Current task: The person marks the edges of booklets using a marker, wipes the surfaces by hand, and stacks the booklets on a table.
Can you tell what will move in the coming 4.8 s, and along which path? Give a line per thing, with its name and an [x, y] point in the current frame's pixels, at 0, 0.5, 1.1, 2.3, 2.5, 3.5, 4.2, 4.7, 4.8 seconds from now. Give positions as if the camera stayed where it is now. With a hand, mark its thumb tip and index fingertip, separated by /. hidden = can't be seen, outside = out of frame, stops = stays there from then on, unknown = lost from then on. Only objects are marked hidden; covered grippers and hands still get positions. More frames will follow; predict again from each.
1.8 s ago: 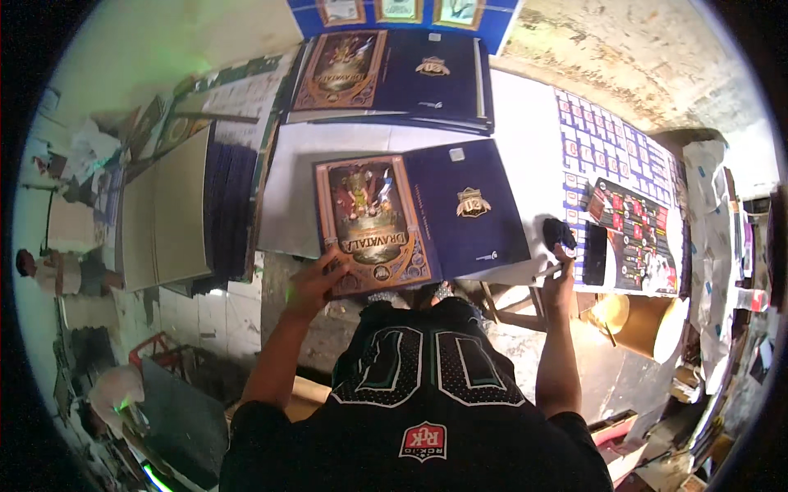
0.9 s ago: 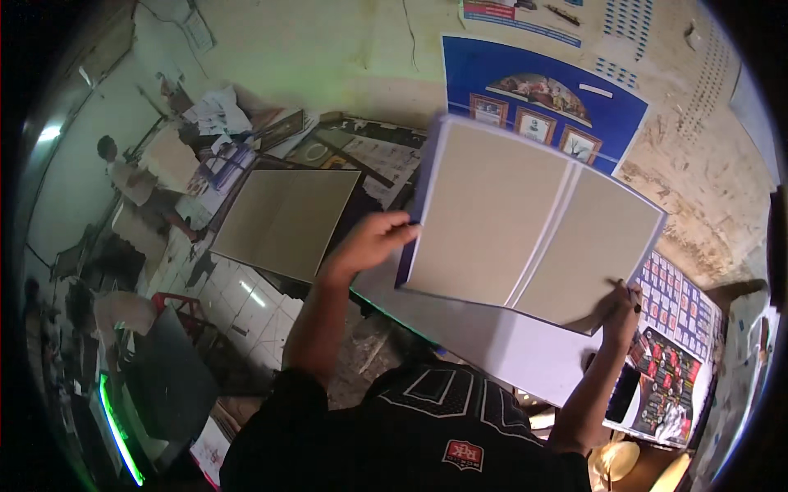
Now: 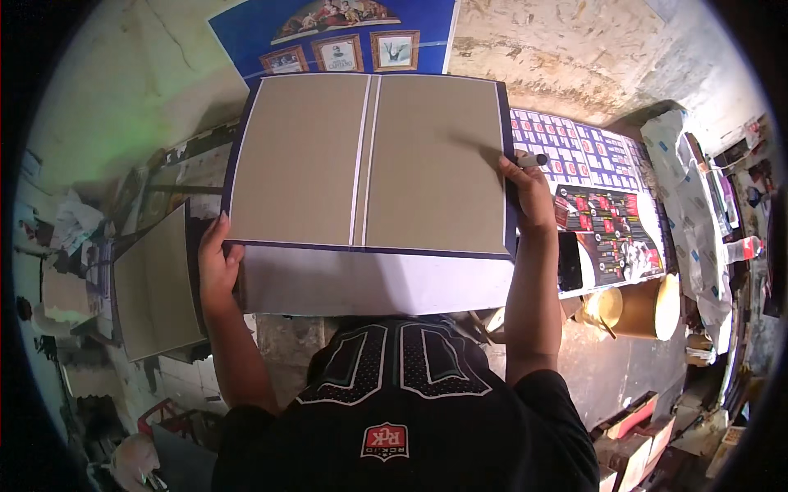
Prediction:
navy illustrated booklet cover: [367, 164] [399, 179] [416, 180] [337, 132] stops
navy illustrated booklet cover: [153, 285] [153, 285] [153, 285] [155, 297] [174, 319] [406, 186] [415, 255] stops
black and white marker: [531, 160] [543, 169] [544, 179] [227, 288] [266, 279] [599, 203] [531, 225] [410, 284] [417, 286]
left hand: [218, 217]/[228, 219] [229, 229]/[262, 235] [256, 231]/[271, 252] [220, 381]/[209, 376] [231, 392]/[222, 391] [241, 228]/[248, 229] [324, 267]/[323, 273] [405, 311]/[398, 308] [411, 311]/[405, 309]
right hand: [502, 154]/[496, 148] [516, 166]/[508, 165] [528, 180]/[524, 174] [234, 283]/[208, 288] [261, 272]/[242, 276] [575, 169]/[570, 163] [530, 213]/[537, 201] [412, 307]/[401, 268] [419, 310]/[410, 274]

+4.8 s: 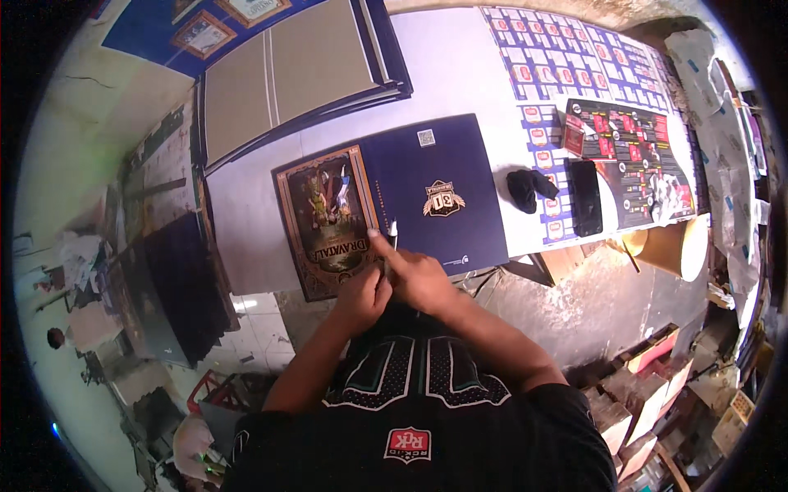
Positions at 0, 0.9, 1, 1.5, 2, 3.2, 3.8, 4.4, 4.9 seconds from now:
black and white marker: [392, 244] [331, 199] [335, 197] [322, 206] [327, 224] [329, 240] [327, 248] [325, 246] [325, 238]
black wiping cloth: [529, 188] [434, 259] [501, 227] [409, 268] [458, 176] [468, 153] [465, 148] [468, 156] [473, 124]
left hand: [388, 275]/[383, 271] [339, 219]/[338, 216] [345, 219]/[343, 214] [334, 225]/[332, 218] [334, 232]/[332, 232] [335, 249]/[331, 241] [335, 251]/[324, 236] [334, 255]/[333, 242] [335, 240]/[330, 234]
right hand: [397, 272]/[377, 234] [470, 253]/[481, 235] [499, 231]/[514, 214] [394, 271]/[400, 244] [454, 174]/[466, 144] [461, 157]/[465, 148] [460, 138]/[463, 129] [461, 151]/[463, 141] [471, 136]/[475, 126]

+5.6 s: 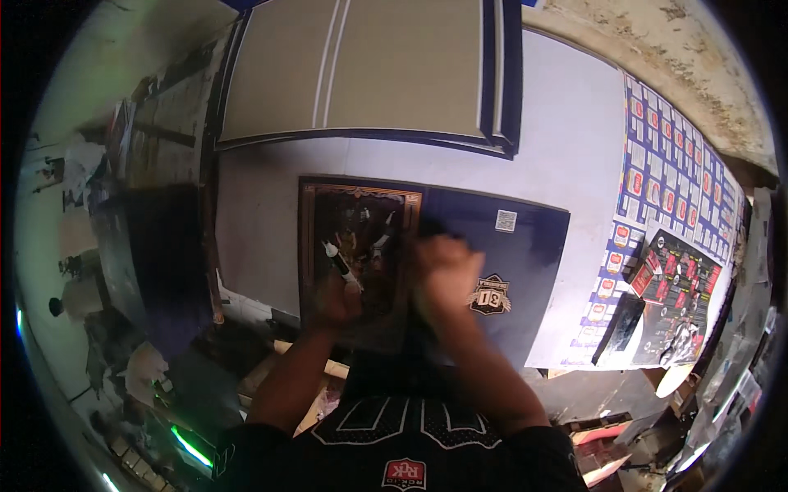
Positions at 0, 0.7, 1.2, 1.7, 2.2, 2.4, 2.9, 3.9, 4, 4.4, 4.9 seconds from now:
black and white marker: [341, 266] [255, 266] [301, 220] [311, 214] [303, 220] [311, 221] [315, 222] [305, 228] stops
black wiping cloth: [436, 234] [405, 190] [519, 335] [484, 332] [420, 313] [505, 248] [547, 297] [579, 235] [565, 276] [561, 278] [544, 303]
left hand: [353, 281]/[350, 266] [274, 278]/[292, 272] [314, 235]/[330, 238] [316, 230]/[327, 228] [312, 235]/[320, 234] [316, 237]/[321, 237] [324, 240]/[328, 230] [315, 244]/[313, 237] [314, 249]/[310, 240] stops
right hand: [427, 247]/[426, 231] [425, 179]/[441, 170] [513, 325]/[518, 327] [481, 314]/[487, 314] [423, 314]/[425, 308] [498, 242]/[505, 241] [538, 274]/[553, 271] [560, 236]/[569, 223] [545, 272]/[555, 258] [537, 280]/[547, 265] [522, 300]/[534, 284]

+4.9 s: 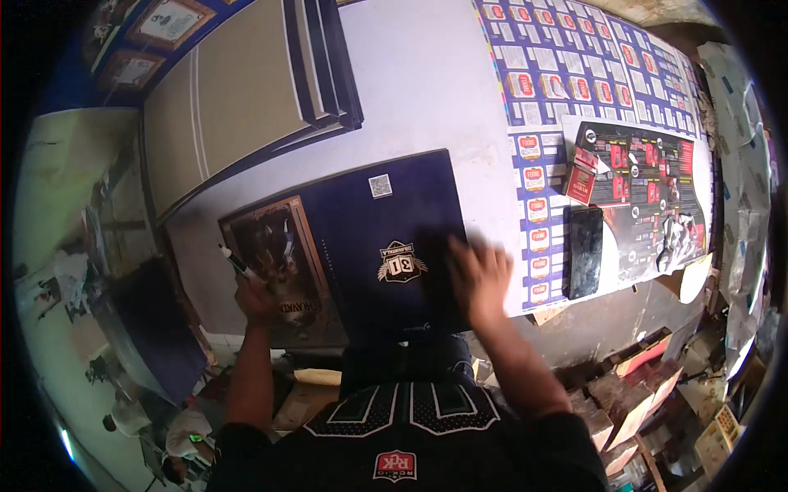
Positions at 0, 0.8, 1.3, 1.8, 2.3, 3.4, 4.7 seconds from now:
navy illustrated booklet cover: [335, 258] [358, 234] [370, 233] [371, 239] [380, 238] [361, 236] [305, 216]
black and white marker: [238, 263] [236, 264] [230, 269] [195, 287] [199, 306] [187, 312] [187, 312]
black wiping cloth: [458, 251] [490, 297] [434, 307] [415, 293] [247, 219] [548, 158] [548, 158]
left hand: [254, 272]/[253, 271] [259, 253]/[263, 248] [265, 249]/[268, 242] [238, 253]/[255, 254] [252, 287]/[263, 279] [235, 301]/[223, 287] [185, 275]/[196, 262]
right hand: [451, 256]/[454, 236] [472, 303]/[478, 300] [416, 311]/[424, 310] [397, 301]/[410, 298] [250, 218]/[255, 206] [405, 323]/[389, 300] [457, 277]/[453, 246]

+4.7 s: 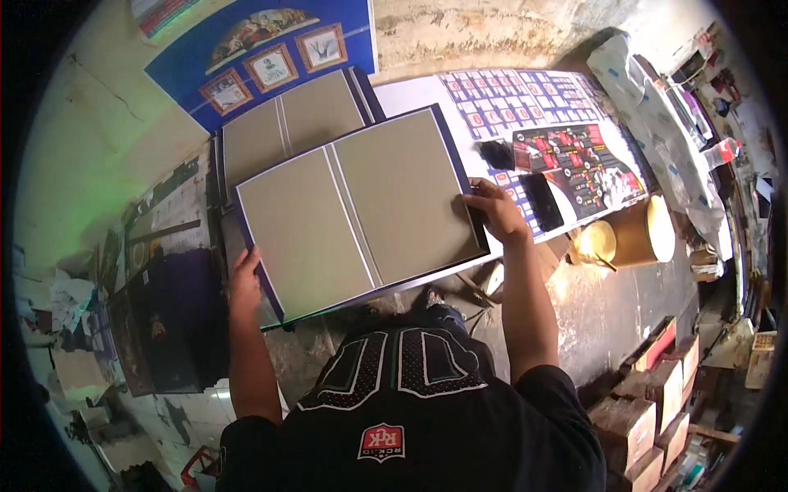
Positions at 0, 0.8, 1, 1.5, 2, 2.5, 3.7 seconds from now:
navy illustrated booklet cover: [352, 216] [379, 222] [392, 216] [406, 250] [276, 142] stops
black and white marker: [249, 275] [249, 275] [249, 275] [249, 275] [249, 275] [252, 270] [441, 188]
left hand: [252, 247]/[260, 244] [252, 238]/[267, 237] [262, 218]/[278, 215] [307, 276]/[308, 279] [208, 238]/[201, 244] [275, 270]/[260, 270] [375, 232]/[370, 177]
right hand: [464, 198]/[457, 183] [485, 202]/[474, 192] [494, 199]/[483, 189] [496, 225]/[488, 216] [393, 79]/[387, 70] [360, 213]/[351, 208] [429, 207]/[417, 208]

